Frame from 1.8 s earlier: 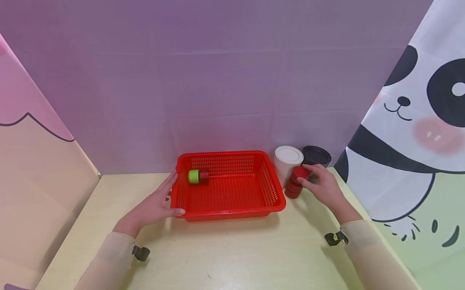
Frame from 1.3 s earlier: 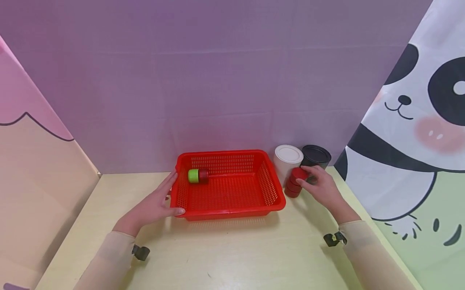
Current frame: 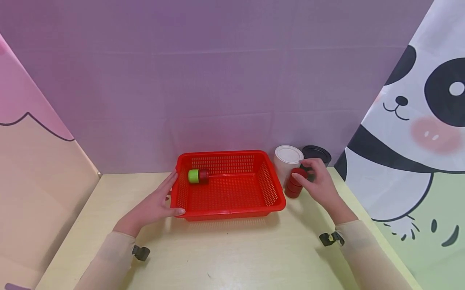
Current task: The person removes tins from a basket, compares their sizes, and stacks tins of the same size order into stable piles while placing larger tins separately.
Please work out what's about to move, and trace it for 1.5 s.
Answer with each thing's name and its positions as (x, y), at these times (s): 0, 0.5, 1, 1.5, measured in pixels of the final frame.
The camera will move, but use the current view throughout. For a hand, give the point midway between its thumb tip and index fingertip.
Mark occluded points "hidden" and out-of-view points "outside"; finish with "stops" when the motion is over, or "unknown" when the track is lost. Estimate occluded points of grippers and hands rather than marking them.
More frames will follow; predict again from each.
right hand: (303, 168) (287, 162) (268, 157) (246, 150)

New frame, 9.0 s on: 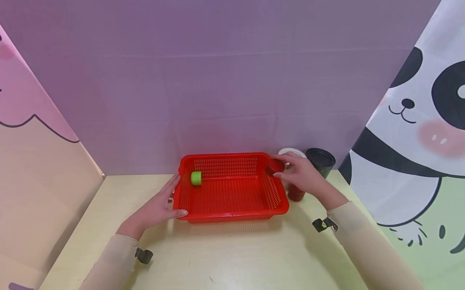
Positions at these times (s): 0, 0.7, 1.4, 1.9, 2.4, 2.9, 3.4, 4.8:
small red tin: (276, 165) (297, 166) (305, 170) stops
right hand: (281, 166) (303, 165) (311, 168) (310, 169) (310, 170) (311, 168) (312, 163) (274, 157)

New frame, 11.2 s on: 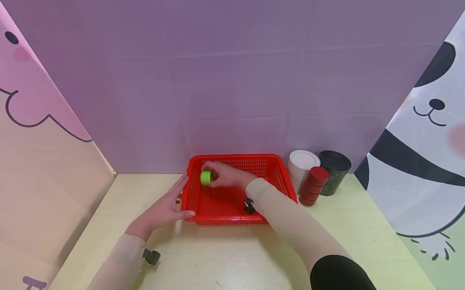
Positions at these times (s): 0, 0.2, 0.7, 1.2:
small green tin: (206, 177) (206, 174) (210, 164) (219, 164)
right hand: (215, 179) (215, 175) (219, 166) (228, 165)

